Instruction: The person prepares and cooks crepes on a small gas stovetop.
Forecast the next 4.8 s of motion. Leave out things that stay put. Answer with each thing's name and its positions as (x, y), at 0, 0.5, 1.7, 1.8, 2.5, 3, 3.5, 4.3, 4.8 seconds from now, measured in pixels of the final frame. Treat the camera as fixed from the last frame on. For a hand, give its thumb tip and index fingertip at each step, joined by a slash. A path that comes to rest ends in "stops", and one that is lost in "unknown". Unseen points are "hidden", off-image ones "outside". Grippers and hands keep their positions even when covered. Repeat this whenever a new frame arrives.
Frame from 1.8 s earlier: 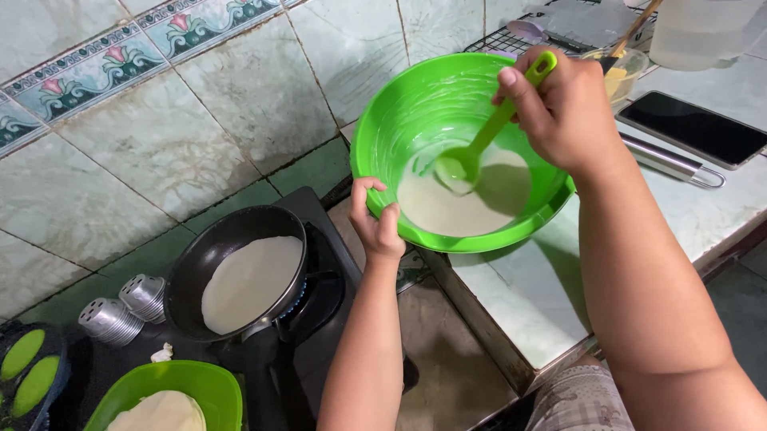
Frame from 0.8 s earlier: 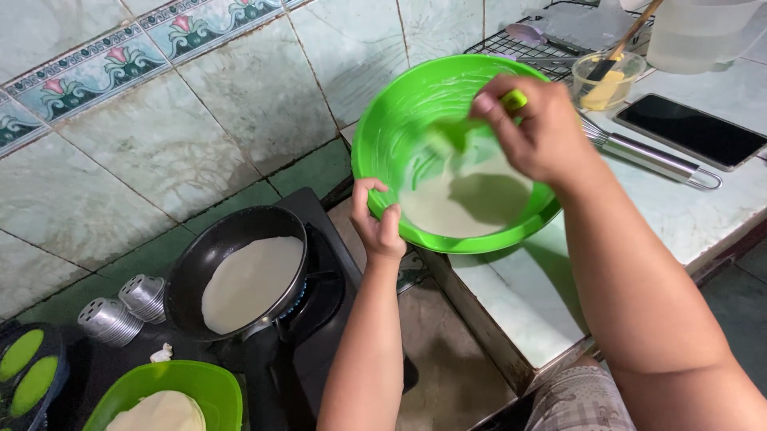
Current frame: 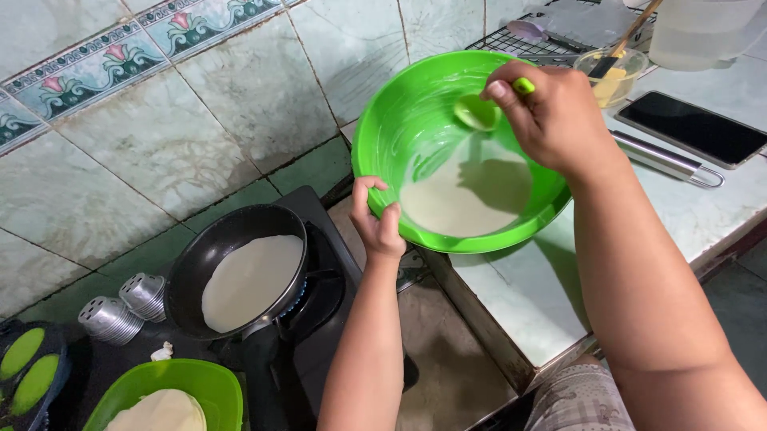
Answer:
green plastic ladle: (495, 102) (525, 126) (478, 99) (470, 102) (464, 109) (520, 106) (452, 139) (482, 106) (420, 168)
right hand: (490, 86)/(491, 92) (516, 54)/(518, 90) (492, 72)/(493, 81) (486, 78)/(487, 89) (489, 81)/(489, 93) (538, 48)/(541, 72) (436, 131)/(441, 125) (478, 98)/(484, 99) (423, 176)/(422, 168)

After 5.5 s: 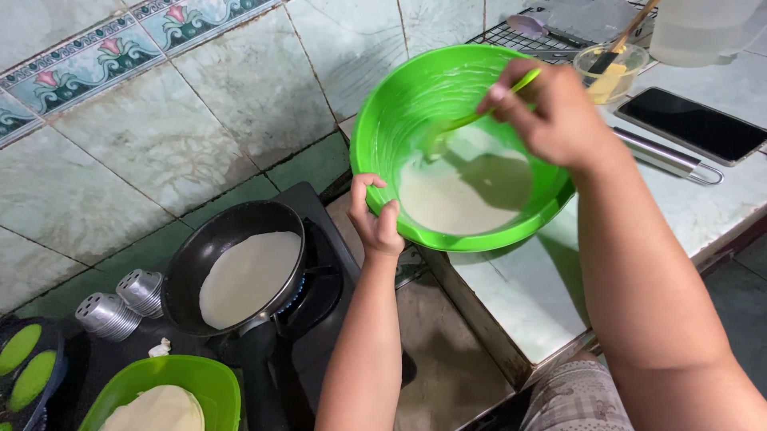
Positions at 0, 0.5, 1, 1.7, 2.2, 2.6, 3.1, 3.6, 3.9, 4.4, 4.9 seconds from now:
green plastic ladle: (478, 114) (475, 103) (530, 89) (505, 90) (528, 102) (495, 99) (456, 134) (427, 161) (478, 113) (464, 128) (464, 140)
right hand: (491, 93)/(494, 102) (505, 75)/(507, 84) (555, 44)/(556, 72) (545, 48)/(545, 67) (544, 49)/(554, 70) (496, 77)/(507, 79) (453, 129)/(458, 125) (429, 161)/(430, 155) (469, 114)/(474, 112) (461, 125)/(467, 123) (460, 124)/(465, 124)

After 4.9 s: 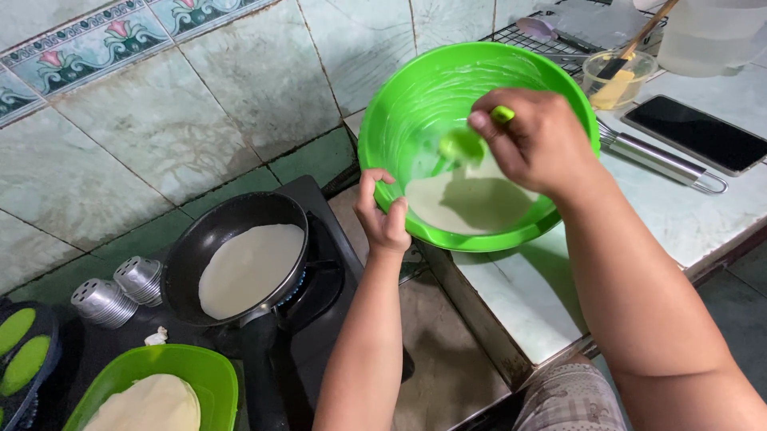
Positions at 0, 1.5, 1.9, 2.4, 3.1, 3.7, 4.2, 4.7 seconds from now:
green plastic ladle: (478, 134) (479, 115) (446, 144) (461, 117) (477, 112) (477, 125) (493, 116) (488, 106)
right hand: (475, 117)/(480, 117) (484, 109)/(482, 111) (452, 149)/(450, 139) (469, 135)/(460, 122) (489, 101)/(487, 108) (493, 100)/(489, 117) (516, 82)/(515, 97) (507, 85)/(512, 92)

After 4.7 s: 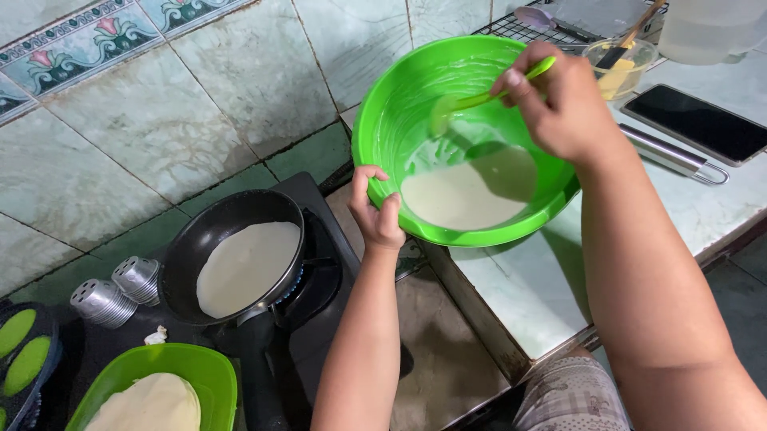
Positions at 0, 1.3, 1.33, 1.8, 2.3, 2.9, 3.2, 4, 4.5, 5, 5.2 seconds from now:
green plastic ladle: (489, 97) (443, 153) (452, 147) (469, 105) (462, 140) (496, 110) (486, 99) (546, 101) (514, 130) (534, 87) (516, 92)
right hand: (507, 75)/(513, 82) (451, 143)/(447, 140) (458, 135)/(454, 134) (485, 118)/(470, 106) (473, 129)/(473, 137) (518, 76)/(523, 88) (513, 71)/(516, 80) (555, 39)/(562, 57) (555, 53)/(541, 87) (613, 18)/(579, 49) (589, 29)/(558, 56)

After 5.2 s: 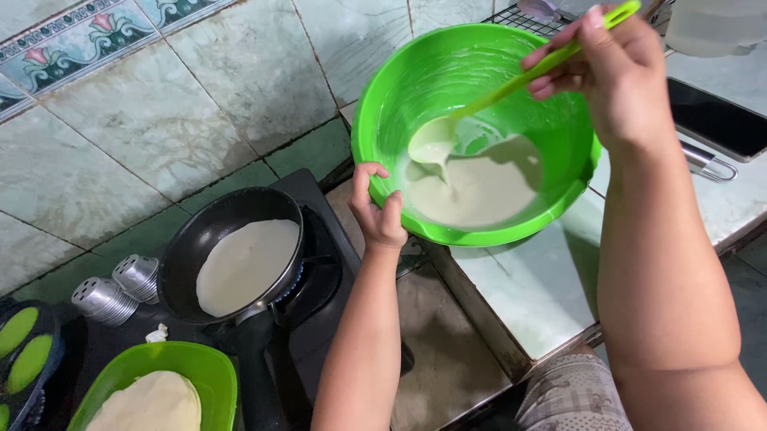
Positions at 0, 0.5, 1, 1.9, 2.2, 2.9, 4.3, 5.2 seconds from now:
green plastic ladle: (519, 83) (495, 128) (564, 91) (540, 80) (544, 76) (535, 118) (556, 106) (545, 79)
right hand: (595, 17)/(563, 46) (531, 54)/(525, 76) (597, 7)/(603, 23) (629, 7)/(602, 29) (656, 6)/(626, 31) (565, 46)/(569, 67) (593, 34)/(591, 49) (619, 6)/(599, 22)

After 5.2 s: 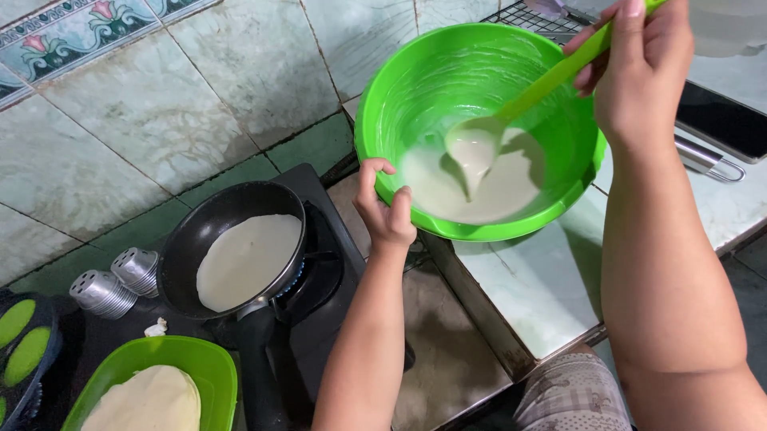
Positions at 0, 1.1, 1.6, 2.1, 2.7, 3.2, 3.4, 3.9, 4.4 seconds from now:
large green mixing bowl: (479, 132) (474, 131) (466, 131) (463, 131) (452, 129) stops
green plastic ladle: (554, 79) (546, 101) (541, 92) (533, 105) (531, 103) (505, 110) stops
left hand: (402, 190)/(392, 172) (397, 182)/(386, 168) (391, 173)/(381, 164) (391, 171)/(381, 161) (350, 167)/(331, 147) (397, 371)/(403, 359) (292, 401)/(315, 383) (187, 395)/(241, 379) (201, 380)/(245, 361)
right hand: (632, 5)/(612, 22) (604, 41)/(589, 46) (607, 40)/(590, 41) (594, 51)/(574, 61) (586, 49)/(629, 25) (597, 45)/(607, 34) (572, 61)/(571, 54) (307, 349)/(308, 341) (320, 352)/(319, 343)

